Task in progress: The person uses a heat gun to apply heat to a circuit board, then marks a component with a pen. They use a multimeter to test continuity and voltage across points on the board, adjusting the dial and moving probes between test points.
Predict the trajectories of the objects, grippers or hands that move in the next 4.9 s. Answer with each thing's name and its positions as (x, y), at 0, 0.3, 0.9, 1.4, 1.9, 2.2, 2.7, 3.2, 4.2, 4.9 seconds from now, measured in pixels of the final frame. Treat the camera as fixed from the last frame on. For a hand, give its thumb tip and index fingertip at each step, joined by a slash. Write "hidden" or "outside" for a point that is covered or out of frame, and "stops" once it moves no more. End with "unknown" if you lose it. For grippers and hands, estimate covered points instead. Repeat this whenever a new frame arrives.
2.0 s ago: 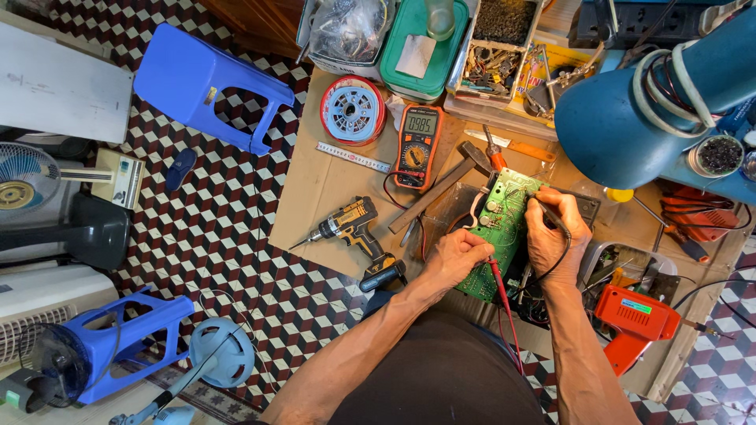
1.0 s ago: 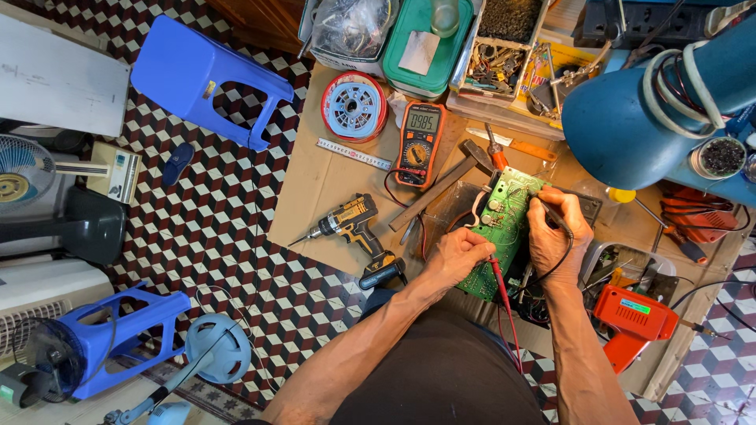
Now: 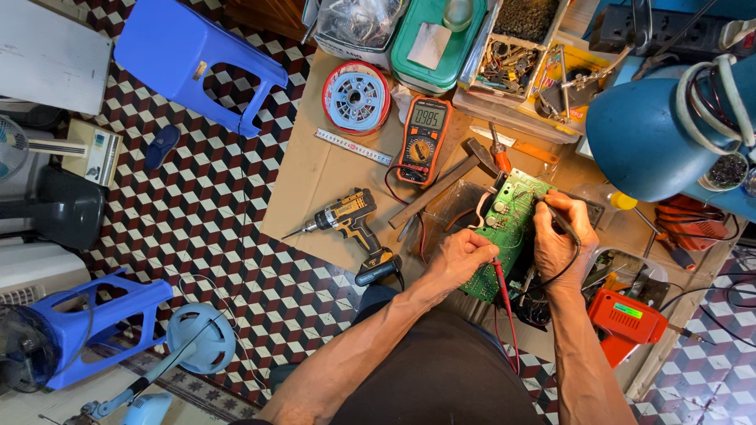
red multimeter probe: (500, 276) (502, 277) (504, 277) (504, 277) (503, 278) (503, 280) (502, 282) (503, 283) (555, 284) (565, 268)
black multimeter probe: (560, 218) (562, 220) (564, 217) (566, 219) (565, 222) (563, 224) (563, 225) (579, 242) (557, 296) (582, 273)
orange digital multimeter: (422, 142) (422, 142) (422, 142) (422, 142) (422, 142) (422, 142) (422, 142) (422, 142) (422, 142) (427, 124)
left hand: (494, 250)/(488, 248) (495, 250)/(488, 248) (497, 253)/(493, 252) (497, 252)/(491, 251) (496, 252)/(489, 249) (496, 252)/(489, 251) (496, 253)/(488, 250) (496, 255)/(489, 252) (411, 151)/(406, 146) (432, 154)/(420, 151)
right hand: (541, 206)/(549, 201) (542, 204)/(551, 200) (545, 204)/(554, 200) (546, 204)/(555, 199) (544, 203)/(554, 199) (544, 206)/(554, 201) (544, 208)/(554, 203) (569, 223)/(569, 221) (545, 274)/(554, 269) (569, 250)/(576, 258)

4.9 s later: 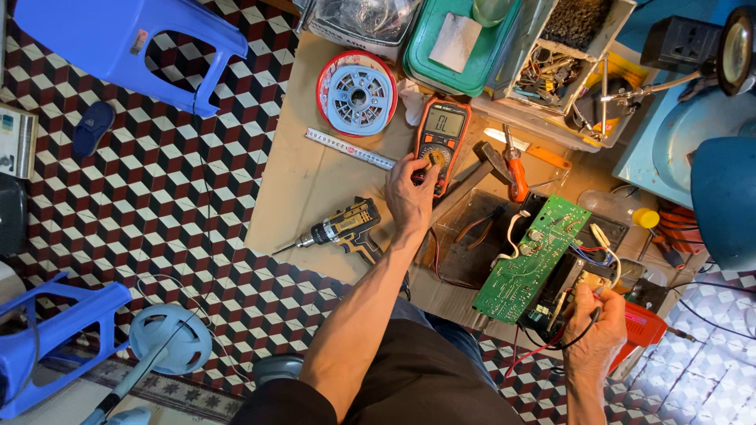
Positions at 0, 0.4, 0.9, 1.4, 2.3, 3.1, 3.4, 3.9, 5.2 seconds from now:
red multimeter probe: (576, 302) (575, 301) (576, 303) (575, 304) (573, 305) (565, 300) (572, 304) (505, 316) (450, 286)
black multimeter probe: (594, 309) (596, 308) (598, 308) (598, 311) (597, 313) (588, 306) (588, 309) (531, 330) (514, 286)
orange digital multimeter: (438, 145) (437, 144) (437, 146) (437, 147) (438, 149) (433, 141) (432, 143) (427, 160) (427, 160)
left hand: (437, 169)/(423, 164) (438, 165)/(424, 159) (438, 165)/(424, 161) (437, 167)/(425, 161) (434, 160)/(425, 167) (429, 155)/(426, 166) (426, 158)/(419, 161) (502, 328)/(509, 291) (471, 275)/(474, 269)
right hand: (583, 287)/(586, 291) (585, 284)/(588, 288) (587, 284)/(590, 290) (587, 287)/(590, 293) (584, 289)/(589, 294) (577, 284)/(583, 290) (579, 290)/(576, 291) (513, 318)/(511, 303) (510, 291)/(503, 277)

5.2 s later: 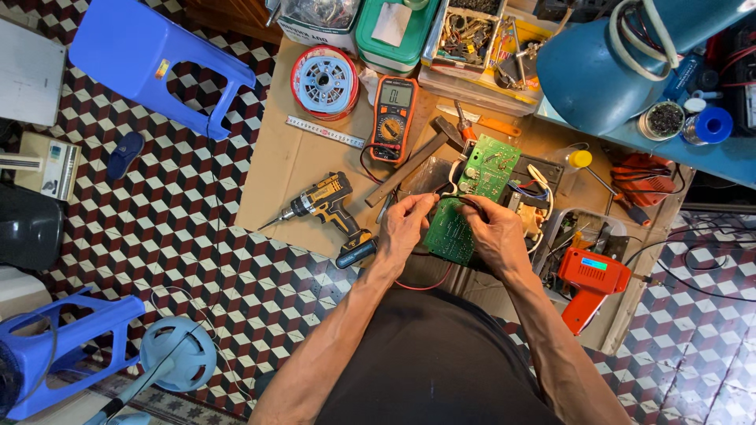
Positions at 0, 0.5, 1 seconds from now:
red multimeter probe: (416, 216) (429, 229) (429, 226)

